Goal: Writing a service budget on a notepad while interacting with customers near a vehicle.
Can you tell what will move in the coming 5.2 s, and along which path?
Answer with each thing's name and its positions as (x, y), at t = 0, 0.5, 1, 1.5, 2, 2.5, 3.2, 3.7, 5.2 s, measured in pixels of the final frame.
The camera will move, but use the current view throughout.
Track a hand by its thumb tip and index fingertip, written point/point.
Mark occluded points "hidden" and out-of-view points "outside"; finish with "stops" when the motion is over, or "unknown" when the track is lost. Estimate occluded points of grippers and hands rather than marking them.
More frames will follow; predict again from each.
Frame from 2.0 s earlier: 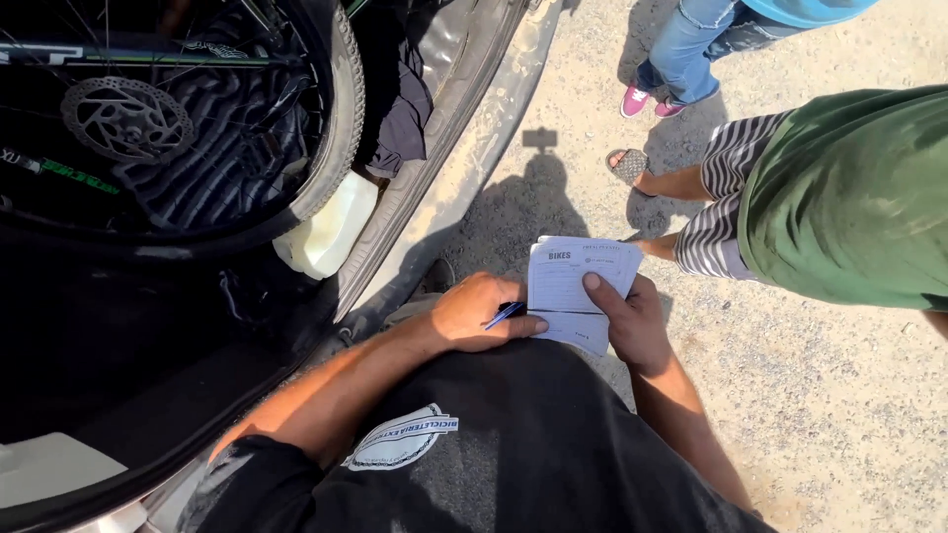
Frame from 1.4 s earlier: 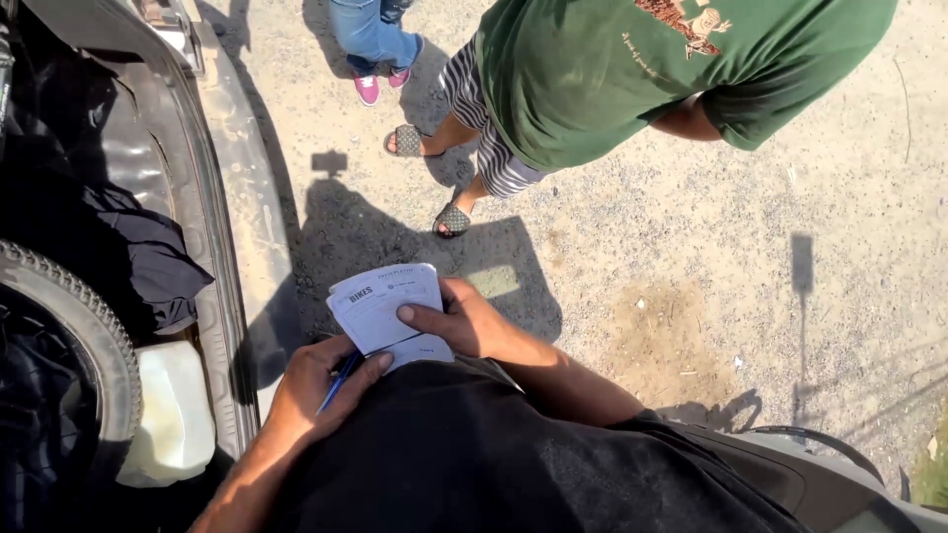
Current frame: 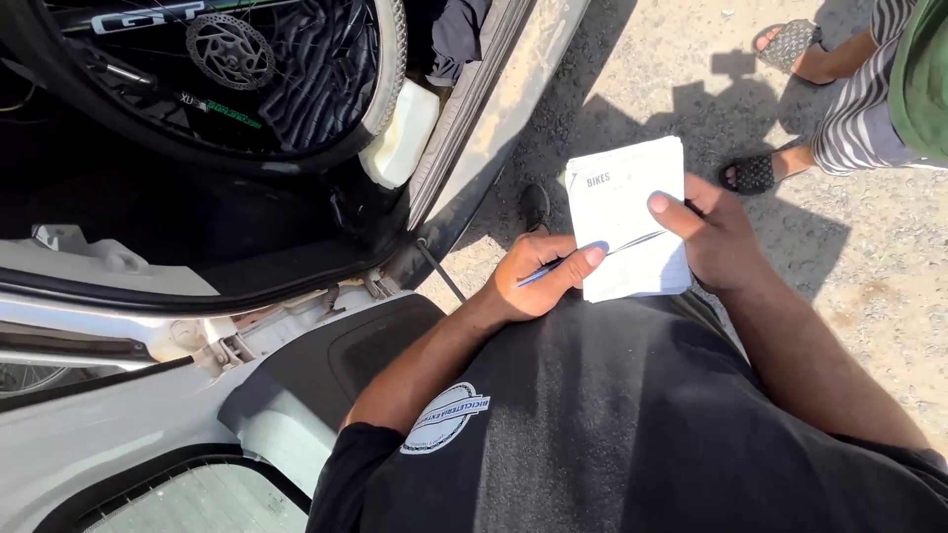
white printed notepad: (628, 218) (658, 244) (679, 258) (674, 251) (674, 237) (708, 278) (696, 295) (706, 295) (698, 305)
blue ballpoint pen: (541, 272) (567, 304) (585, 312) (579, 306) (555, 299) (631, 278) (564, 321) (576, 331) (565, 340)
left hand: (605, 252)/(586, 284) (638, 288)/(615, 318) (652, 291)/(629, 322) (646, 287)/(629, 309) (616, 272)/(622, 286) (695, 302)/(707, 273) (602, 313)/(611, 315) (605, 323)/(603, 317) (611, 335)/(593, 326)
right hand: (655, 201)/(643, 194) (669, 227)/(664, 234) (687, 239)/(679, 245) (682, 240)/(672, 237) (696, 242)/(689, 232) (717, 280)/(669, 243) (717, 315)/(682, 295) (726, 320)/(703, 306) (719, 322)/(688, 301)

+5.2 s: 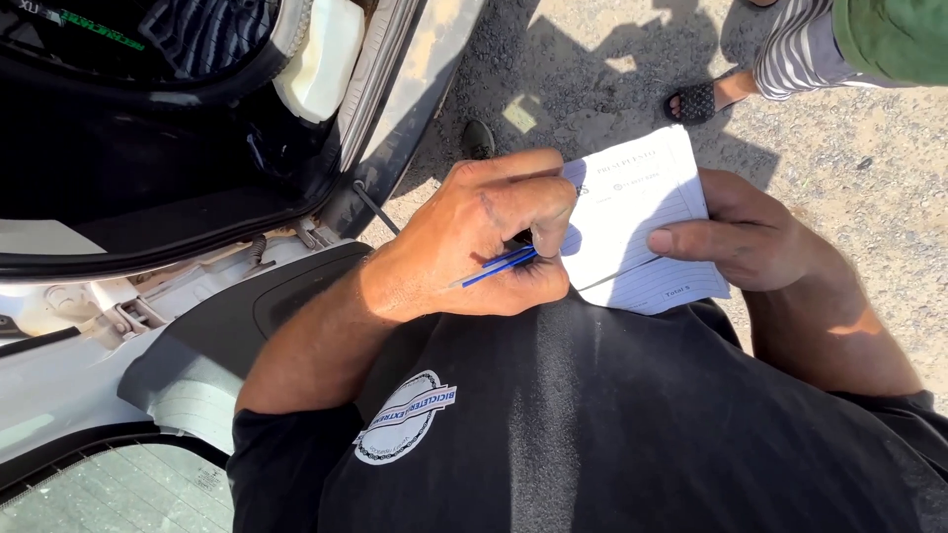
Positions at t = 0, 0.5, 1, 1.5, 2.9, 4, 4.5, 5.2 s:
white printed notepad: (640, 222) (630, 225) (631, 229) (637, 229) (651, 213) (660, 220) (650, 225) (634, 238)
blue ballpoint pen: (499, 266) (489, 283) (495, 285) (510, 266) (531, 226) (571, 237) (560, 252) (541, 266)
left hand: (550, 257)/(529, 248) (539, 258)/(528, 256) (540, 262)/(532, 255) (555, 256)/(542, 251) (587, 219)/(567, 217) (622, 210)/(607, 215) (616, 220)/(595, 231) (602, 239)/(574, 250)
right hand: (661, 238)/(630, 219) (653, 250)/(625, 243) (653, 252)/(622, 238) (661, 254)/(625, 242) (673, 235)/(640, 225) (653, 248)/(634, 237) (644, 254)/(631, 246) (627, 271)/(620, 263)

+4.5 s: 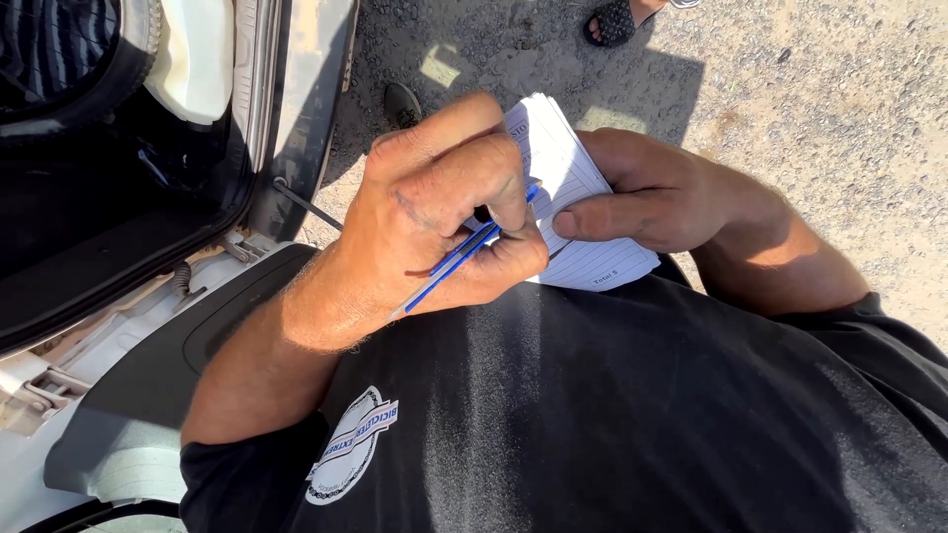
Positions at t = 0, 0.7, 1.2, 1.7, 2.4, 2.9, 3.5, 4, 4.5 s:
white printed notepad: (566, 192) (552, 209) (549, 211) (554, 210) (551, 212) (541, 165) (541, 165) (520, 181) (516, 179)
blue ballpoint pen: (465, 253) (448, 271) (442, 269) (449, 264) (434, 251) (174, 367) (310, 295) (340, 293) (332, 297)
left hand: (520, 203)/(494, 225) (510, 226)/(477, 249) (503, 230)/(470, 251) (518, 224)/(481, 248) (511, 217)/(470, 240) (294, 249)/(222, 304) (371, 237)/(348, 268) (399, 249)/(364, 283) (394, 244)/(362, 275)
right hand: (563, 226)/(552, 217) (551, 247)/(545, 237) (547, 248)/(543, 238) (553, 248)/(554, 238) (555, 243)/(555, 242) (582, 185)/(532, 156) (577, 164)/(534, 155) (557, 197)/(509, 165) (555, 188)/(511, 161)

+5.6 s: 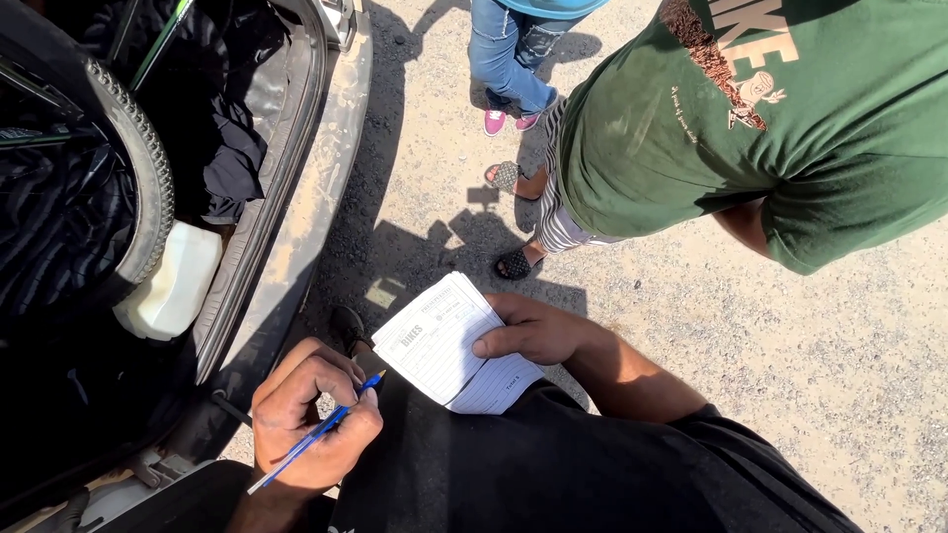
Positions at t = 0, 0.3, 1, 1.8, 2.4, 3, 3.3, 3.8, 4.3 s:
white printed notepad: (455, 345) (454, 345) (458, 339) (472, 352) (467, 358) (476, 363) (463, 369) (470, 377) (469, 379)
blue ballpoint pen: (317, 432) (317, 432) (322, 431) (368, 402) (371, 415) (407, 418) (392, 423) (404, 425) (399, 440)
left hand: (367, 392)/(346, 407) (370, 393)/(348, 407) (372, 385)/(349, 403) (403, 384)/(392, 384) (405, 392)/(398, 392) (437, 375)/(432, 382) (430, 390)/(428, 392) (437, 385)/(428, 397) (428, 387)/(419, 398)
right hand: (477, 348)/(442, 328) (480, 347)/(442, 327) (483, 345)/(454, 340) (494, 364)/(472, 358) (482, 371)/(466, 367) (469, 380)/(470, 376) (468, 383)/(462, 381) (469, 395)/(473, 392) (468, 397)/(466, 392)

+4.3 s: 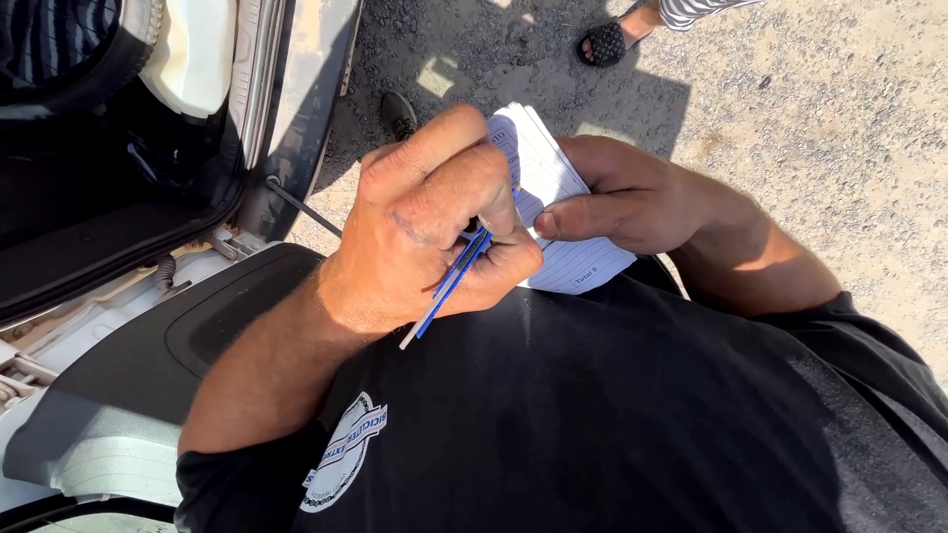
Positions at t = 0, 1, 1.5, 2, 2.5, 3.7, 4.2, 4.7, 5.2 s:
white printed notepad: (548, 200) (545, 203) (540, 199) (538, 194) (542, 196) (547, 197) (531, 177) (536, 149) (556, 137)
blue ballpoint pen: (450, 281) (444, 274) (439, 249) (442, 248) (446, 243) (457, 235) (316, 217) (297, 222) (378, 245)
left hand: (493, 212)/(480, 229) (491, 221)/(476, 235) (498, 212)/(468, 224) (500, 204)/(470, 215) (507, 207)/(472, 215) (525, 200)/(496, 210) (423, 158)/(364, 176) (403, 160)/(347, 184) (440, 208)/(411, 216)
right hand: (545, 226)/(542, 217) (541, 228)/(539, 224) (535, 225)/(532, 216) (533, 224)/(530, 217) (536, 226)/(536, 221) (539, 227)/(540, 221) (567, 199)/(525, 175) (579, 165)/(538, 138) (587, 158)/(551, 137)

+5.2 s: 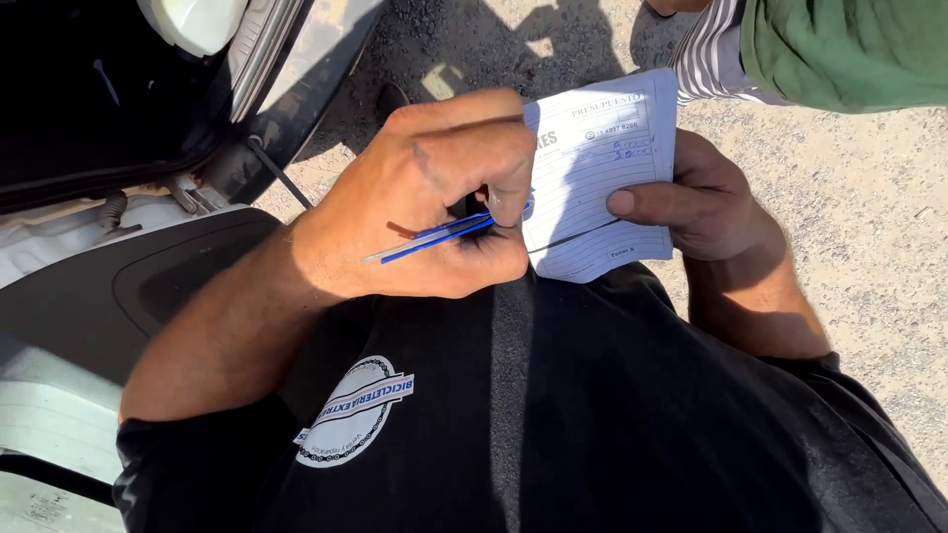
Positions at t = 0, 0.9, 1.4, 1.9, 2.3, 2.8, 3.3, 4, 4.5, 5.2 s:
white printed notepad: (595, 175) (588, 202) (585, 206) (576, 208) (575, 209) (571, 210) (584, 213) (593, 216) stops
blue ballpoint pen: (440, 238) (454, 252) (461, 254) (459, 245) (464, 238) (466, 232) (507, 244) (514, 237) (527, 233) (529, 226)
left hand: (505, 217)/(486, 219) (512, 233)/(500, 232) (515, 232)/(506, 230) (511, 229)/(504, 223) (518, 227)/(509, 224) (521, 227)/(508, 222) (548, 224)/(545, 227) (562, 219)/(556, 220) (575, 209)/(567, 221) (581, 214)/(572, 214)
right hand: (619, 202)/(589, 173) (611, 222)/(575, 197) (605, 229)/(570, 203) (600, 228)/(566, 211) (597, 228)/(569, 216) (592, 229)/(566, 218) (579, 237)/(564, 231) stops

